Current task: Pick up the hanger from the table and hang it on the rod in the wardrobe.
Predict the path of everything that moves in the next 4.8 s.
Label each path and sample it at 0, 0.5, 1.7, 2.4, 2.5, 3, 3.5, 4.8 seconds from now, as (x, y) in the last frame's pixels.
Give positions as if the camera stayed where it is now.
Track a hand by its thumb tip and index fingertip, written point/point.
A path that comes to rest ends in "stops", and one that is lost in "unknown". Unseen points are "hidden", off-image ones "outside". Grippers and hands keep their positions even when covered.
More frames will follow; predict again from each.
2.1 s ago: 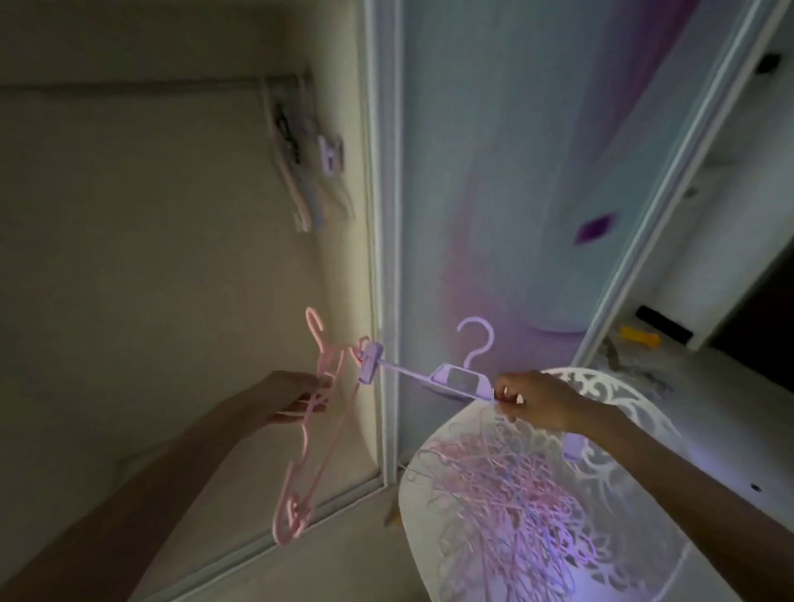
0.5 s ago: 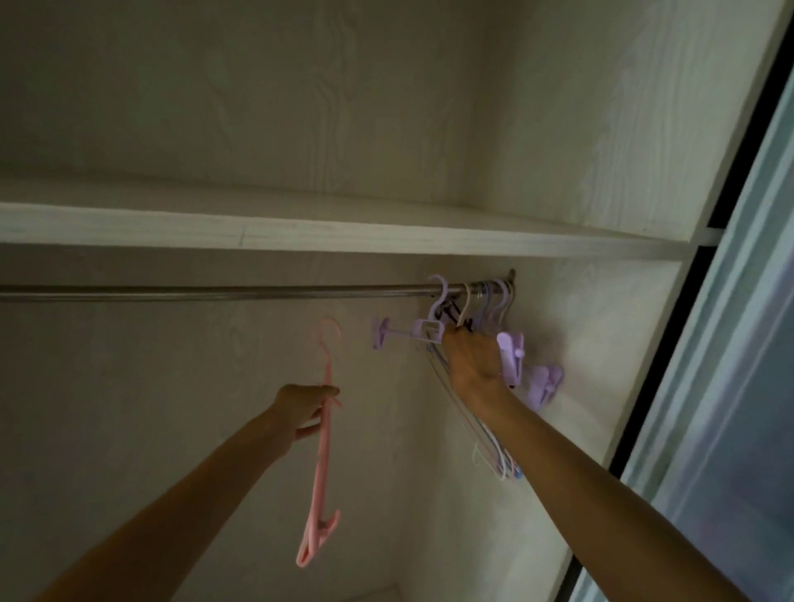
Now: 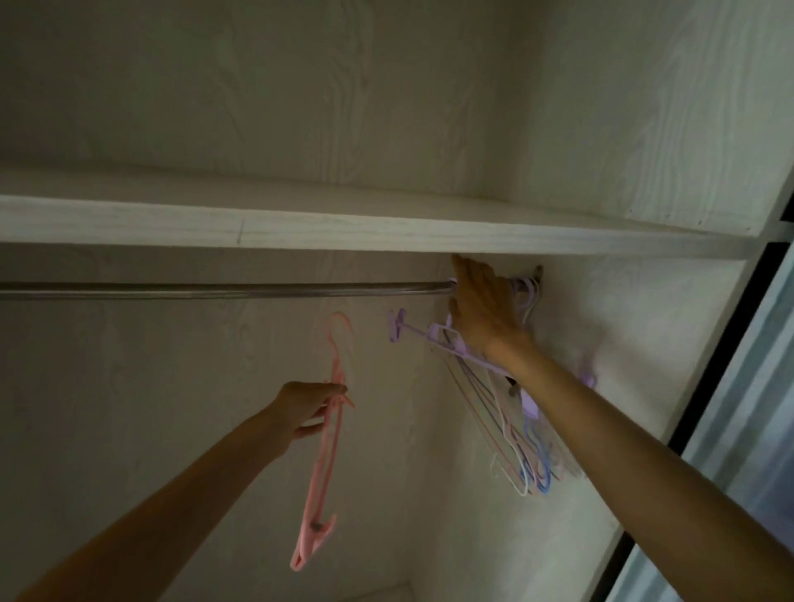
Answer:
pink plastic clip hanger: (323, 459) (316, 457) (340, 442) (246, 457) (277, 449) (388, 383) (413, 392) (407, 382)
purple plastic clip hanger: (453, 343) (472, 340) (480, 347) stops
left hand: (346, 389)/(344, 392) (324, 382)/(340, 389) (301, 355)/(293, 344) (279, 409)/(274, 410) (317, 388)/(302, 393) (398, 327)/(382, 342) (397, 287)/(376, 298) (351, 290)/(344, 276)
right hand: (457, 300)/(460, 253) (467, 307)/(474, 269) (393, 422)/(373, 426) (362, 372)/(365, 362) (357, 351)/(353, 367) (397, 298)/(382, 329) (407, 339)/(422, 337) (417, 308)/(420, 272)

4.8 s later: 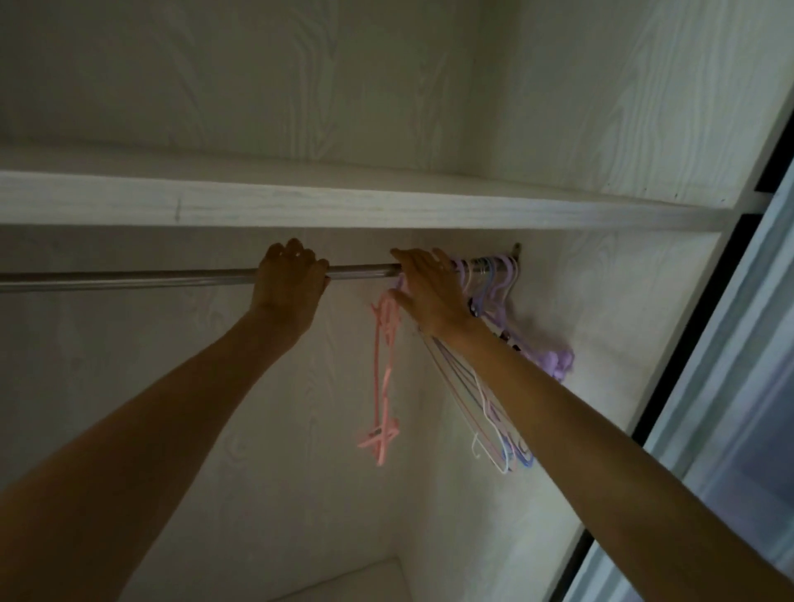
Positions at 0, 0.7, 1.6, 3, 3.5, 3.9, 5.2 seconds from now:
pink plastic clip hanger: (386, 366) (449, 358) (436, 344) stops
left hand: (324, 273)/(316, 259) (323, 290)/(328, 249) outside outside outside outside outside
right hand: (394, 291)/(396, 253) (448, 297)/(444, 262) outside outside outside outside outside

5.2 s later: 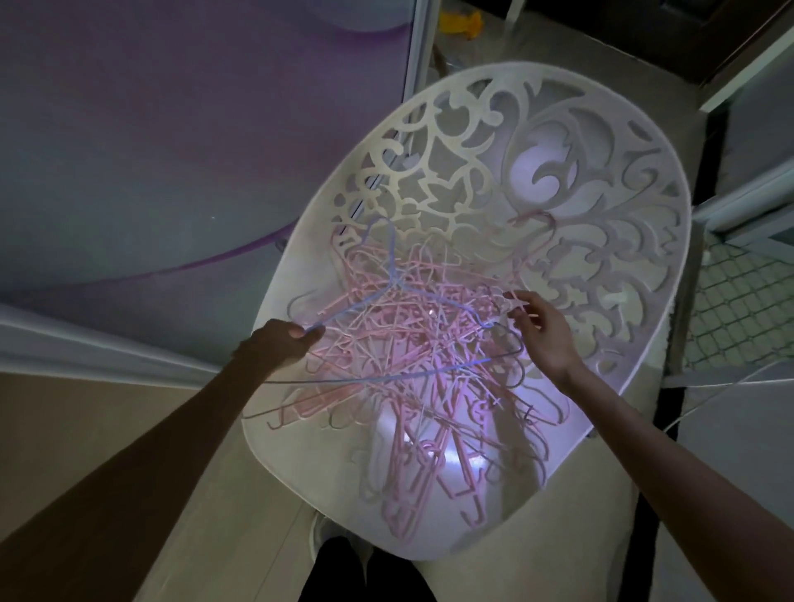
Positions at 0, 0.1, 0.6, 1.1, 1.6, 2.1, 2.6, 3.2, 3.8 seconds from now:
blue wire hanger: (391, 325) (389, 330) (386, 305) (262, 276) (199, 320) (162, 358) (183, 390) (182, 383) hidden
light pink wire hanger: (499, 329) (499, 332) (494, 326) (522, 330) (516, 332) (513, 351) (453, 242) (514, 239) outside
left hand: (324, 326)/(303, 335) (319, 331)/(299, 337) (294, 287)/(289, 290) (160, 323)/(170, 359) (54, 372)/(89, 376) outside/(9, 468) outside/(41, 482) outside/(24, 483) unknown
right hand: (515, 312)/(508, 294) (505, 329)/(508, 294) (532, 319)/(515, 296) (559, 317)/(550, 307) (567, 318)/(552, 308) (537, 314)/(529, 309) (490, 191)/(482, 196) (565, 165)/(539, 170) outside

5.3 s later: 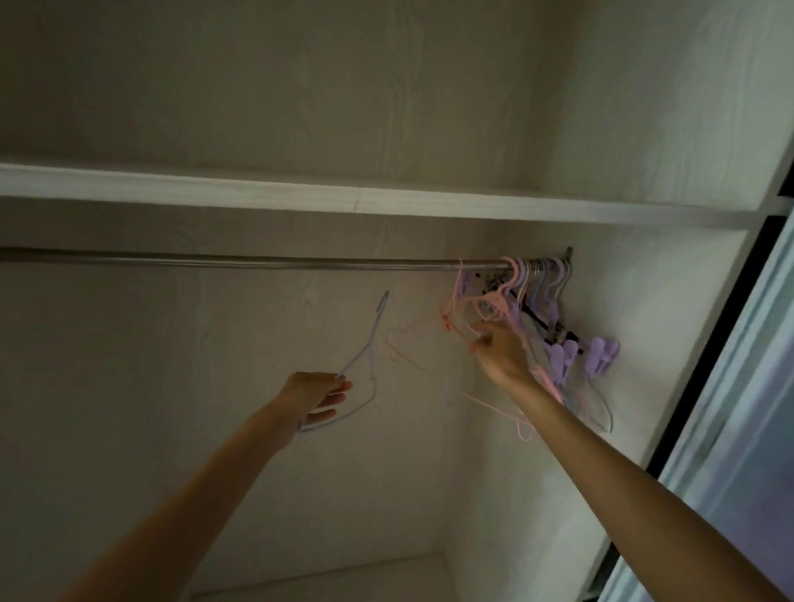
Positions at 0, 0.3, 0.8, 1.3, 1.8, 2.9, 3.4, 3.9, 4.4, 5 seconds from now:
blue wire hanger: (351, 379) (344, 373) (360, 372) (364, 384) (360, 394) (470, 388) (459, 369) (501, 370) (486, 359) (486, 359)
light pink wire hanger: (462, 360) (453, 356) (441, 323) (477, 337) (470, 327) (470, 327) (470, 327) (470, 327) hidden hidden
left hand: (343, 378)/(350, 379) (336, 369)/(341, 370) (346, 357)/(351, 361) (344, 359)/(349, 365) (302, 383)/(324, 376) (366, 283)/(374, 243) (369, 286)/(373, 244) (365, 287)/(371, 244) (414, 365)/(422, 338) outside
right hand: (481, 345)/(472, 328) (474, 319)/(474, 304) (456, 281)/(456, 256) (504, 281)/(504, 259) (416, 386)/(418, 359) (444, 308)/(457, 313) (462, 294)/(457, 266) (503, 299)/(505, 270) (479, 385)/(474, 382) outside

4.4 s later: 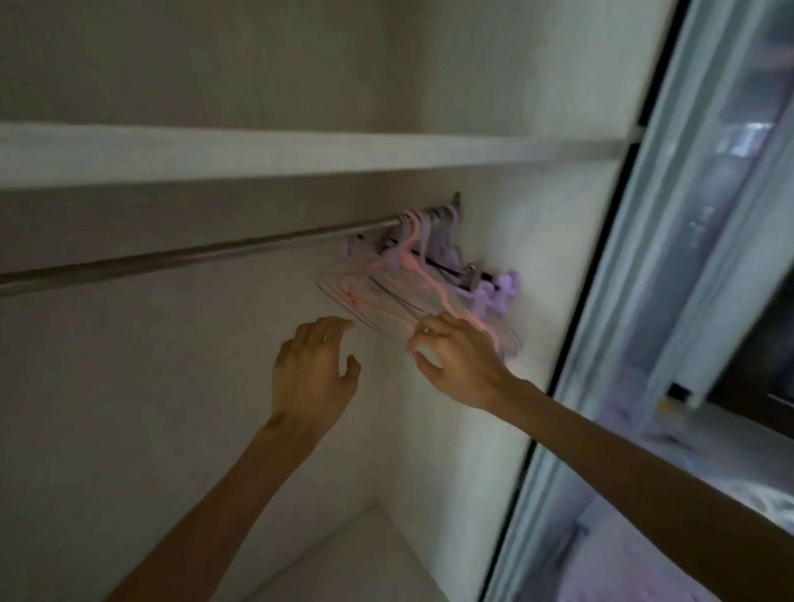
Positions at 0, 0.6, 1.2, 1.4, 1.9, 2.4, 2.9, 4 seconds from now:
left hand: (351, 358)/(350, 324) outside outside outside outside outside outside outside
right hand: (422, 358)/(416, 356) outside outside outside outside outside outside outside

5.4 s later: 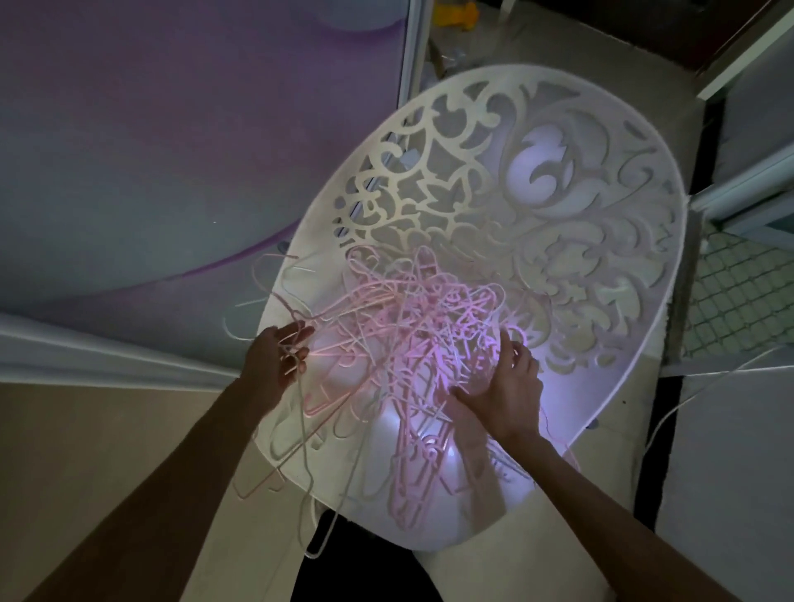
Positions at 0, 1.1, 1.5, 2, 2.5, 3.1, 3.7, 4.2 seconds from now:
pink and white wire hangers: (320, 379) (352, 362) (367, 357) (369, 335) (369, 341) (365, 342) (353, 343) (361, 353)
pink wire hanger: (502, 391) (545, 401) (560, 392) (561, 368) (617, 379) (610, 376) (552, 377) (557, 389)
left hand: (279, 332)/(303, 326) (331, 245)/(364, 276) (371, 288)/(375, 294) (391, 278)/(384, 267) (384, 285)/(378, 271) (385, 287)/(397, 284) (392, 285)/(396, 282) (375, 291)/(380, 296)
right hand: (450, 387)/(504, 330) (467, 413)/(517, 340) (481, 407)/(529, 334) (489, 397)/(527, 308) (525, 386)/(594, 309) (543, 416)/(517, 324) (504, 418)/(472, 338) (510, 415)/(487, 338)

